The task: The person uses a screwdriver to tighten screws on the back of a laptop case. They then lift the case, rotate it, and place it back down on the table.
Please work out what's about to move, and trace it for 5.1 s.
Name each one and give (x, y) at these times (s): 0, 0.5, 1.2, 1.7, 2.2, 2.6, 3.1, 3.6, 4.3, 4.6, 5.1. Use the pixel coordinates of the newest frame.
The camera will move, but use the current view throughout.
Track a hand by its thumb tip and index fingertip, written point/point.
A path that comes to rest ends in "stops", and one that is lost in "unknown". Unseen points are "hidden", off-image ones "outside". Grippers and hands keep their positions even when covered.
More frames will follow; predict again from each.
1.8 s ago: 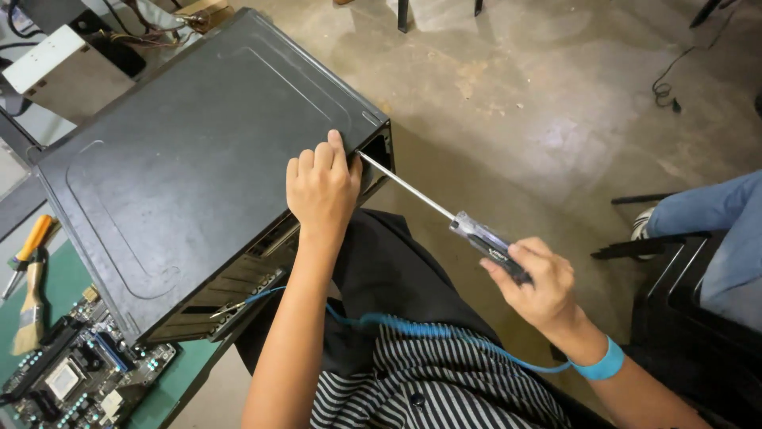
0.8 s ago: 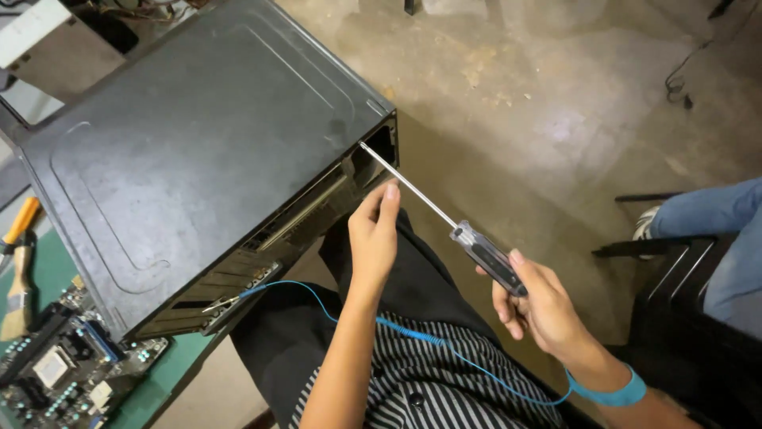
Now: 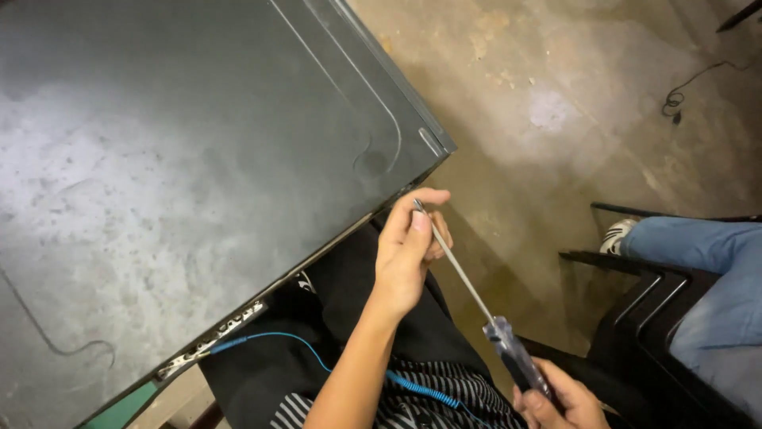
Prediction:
long screwdriver with clear and black handle: (493, 323) (491, 325) (488, 321) (490, 318) (489, 314) (488, 312) (511, 317) (526, 324) (523, 316) (541, 313) (547, 315)
left hand: (423, 215)/(447, 199) (414, 212)/(440, 201) (419, 219)/(428, 207) (408, 209)/(406, 210) (413, 211)/(412, 190) (411, 212)/(413, 188) (416, 214)/(409, 182) (401, 210)/(412, 240) (407, 217)/(409, 246) (418, 224)/(412, 226) (414, 222)/(404, 247)
right hand: (527, 390)/(510, 368) (521, 391)/(518, 350) (518, 379)/(508, 347) (524, 374)/(508, 348) (521, 372)/(508, 346) (519, 369)/(503, 343) (522, 404)/(565, 363) (585, 368)/(538, 377) (546, 371)/(527, 340) (559, 358)/(565, 354) (561, 376)/(587, 358)

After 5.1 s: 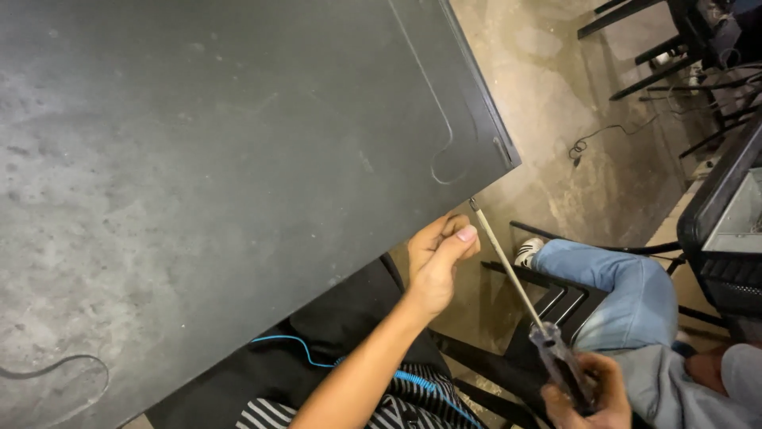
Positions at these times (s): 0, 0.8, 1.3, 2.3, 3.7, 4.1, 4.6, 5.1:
long screwdriver with clear and black handle: (541, 327) (535, 317) (543, 323) (540, 335) (532, 340) (502, 330) (592, 260) (559, 205)
dark gray computer case: (220, 137) (220, 137) (220, 137) (220, 137) (220, 137) (220, 137) (220, 137) (253, 135)
left hand: (469, 231)/(451, 254) (475, 237)/(451, 253) (476, 242)/(454, 253) (471, 244)/(454, 255) (473, 245)/(455, 258) (471, 239)/(454, 250) (321, 418)/(221, 413) (230, 427)/(94, 428)
right hand: (554, 382)/(574, 366) (562, 366)/(551, 361) (547, 373)/(577, 358) (546, 372)/(549, 371) (544, 349)/(519, 371) (520, 342)/(483, 364) (527, 264)/(557, 234) (490, 239)/(545, 171)

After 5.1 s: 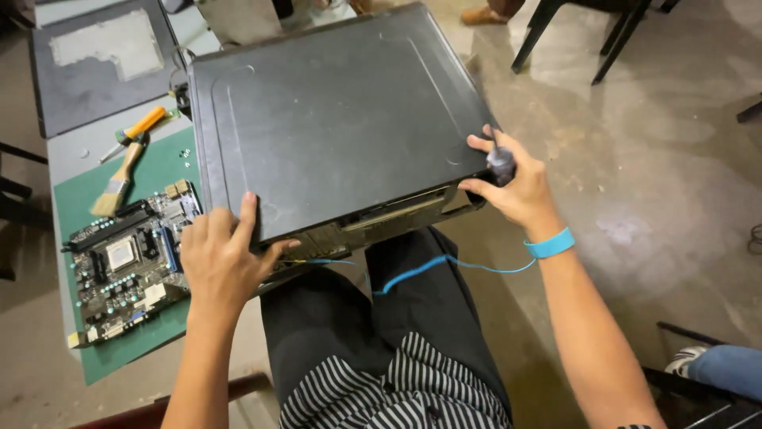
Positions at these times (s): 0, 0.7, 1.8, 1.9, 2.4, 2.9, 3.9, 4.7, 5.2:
long screwdriver with clear and black handle: (500, 157) (506, 166) (528, 152) (529, 155) (524, 304) (506, 302) (512, 298) (493, 327) (498, 301)
dark gray computer case: (339, 133) (339, 141) (344, 138) (345, 140) (324, 143) stops
left hand: (294, 236)/(252, 199) (292, 241)/(246, 205) (271, 246)/(220, 217) (271, 248)/(218, 218) (430, 272)/(446, 263) (482, 196)/(498, 192) (458, 193)/(459, 197) (478, 231)/(493, 224) (499, 197)/(501, 211)
right hand: (458, 183)/(482, 134) (466, 182)/(483, 160) (460, 181)/(493, 147) (469, 183)/(507, 146) (519, 342)/(539, 299) (519, 337)/(518, 299) (535, 325)/(501, 323) (487, 367)/(489, 368) (508, 335)/(485, 313)

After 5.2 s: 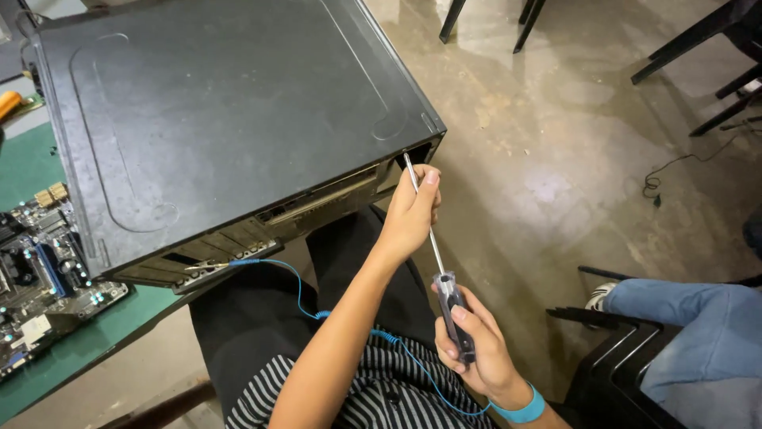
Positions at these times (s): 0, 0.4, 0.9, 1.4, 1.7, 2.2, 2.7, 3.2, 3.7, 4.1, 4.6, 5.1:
long screwdriver with clear and black handle: (443, 276) (444, 275) (448, 265) (488, 240) (483, 237) (473, 247) (477, 242) (473, 235) (480, 210) (455, 233) (469, 218) (465, 226)
dark gray computer case: (232, 125) (232, 125) (232, 125) (232, 125) (218, 112) (241, 115) (239, 102) (214, 101) stops
left hand: (435, 171)/(438, 185) (432, 171)/(438, 180) (358, 111)/(351, 96) (361, 116)/(350, 123) (362, 116)/(352, 116) (367, 111)/(353, 111) (416, 148)/(421, 141) (395, 149)/(416, 123) (403, 132)/(399, 132) (382, 146)/(430, 104) (404, 142)/(401, 137) (381, 134)/(428, 66)
right hand: (454, 309)/(431, 290) (461, 304)/(432, 290) (473, 284)/(437, 298) (480, 273)/(514, 258) (513, 267)/(497, 267) (483, 287)/(506, 269) (524, 271)/(515, 254) (509, 279)/(518, 260) (567, 238)/(530, 228) (492, 277)/(508, 265) (503, 260)/(525, 248) (496, 274)/(504, 246)

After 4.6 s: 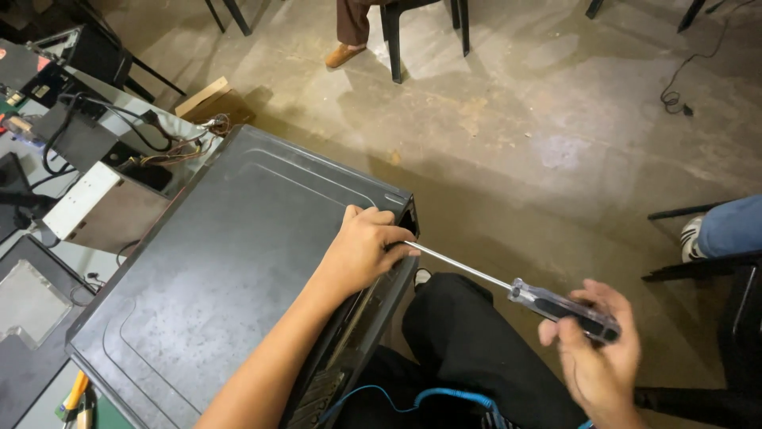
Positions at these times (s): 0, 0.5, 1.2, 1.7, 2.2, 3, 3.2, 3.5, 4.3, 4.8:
left hand: (418, 252)/(413, 246) (394, 256)/(405, 182) (396, 248)/(386, 191) (429, 255)/(419, 241) (416, 257)/(413, 209) (415, 257)/(419, 224) (430, 273)/(418, 209) (434, 265)/(421, 227) (407, 247)/(401, 236) (382, 242)/(401, 235)
right hand: (573, 321)/(587, 297) (572, 331)/(564, 298) (560, 299)/(537, 291) (562, 329)/(582, 319) (563, 318)/(549, 298) (563, 300)/(545, 294) (574, 313)/(571, 290) (556, 317)/(554, 312) (569, 311)/(575, 279) (589, 299)/(580, 257)

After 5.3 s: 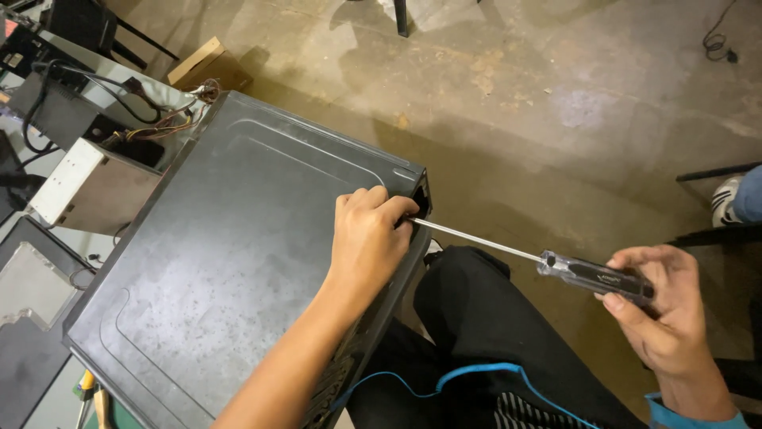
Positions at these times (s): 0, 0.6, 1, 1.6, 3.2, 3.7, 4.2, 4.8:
long screwdriver with clear and black handle: (543, 261) (535, 264) (540, 265) (537, 265) (569, 266) (548, 275) (530, 282) (548, 309)
left hand: (389, 221)/(412, 213) (392, 223)/(414, 212) (394, 222)/(415, 209) (392, 221)/(414, 211) (422, 220)/(420, 229) (419, 204)/(425, 218) (412, 210)/(422, 223) (405, 218)/(410, 216)
right hand: (616, 298)/(638, 254) (624, 259)/(612, 248) (601, 267)/(605, 251) (608, 271)/(604, 252) (587, 302)/(598, 294) unknown

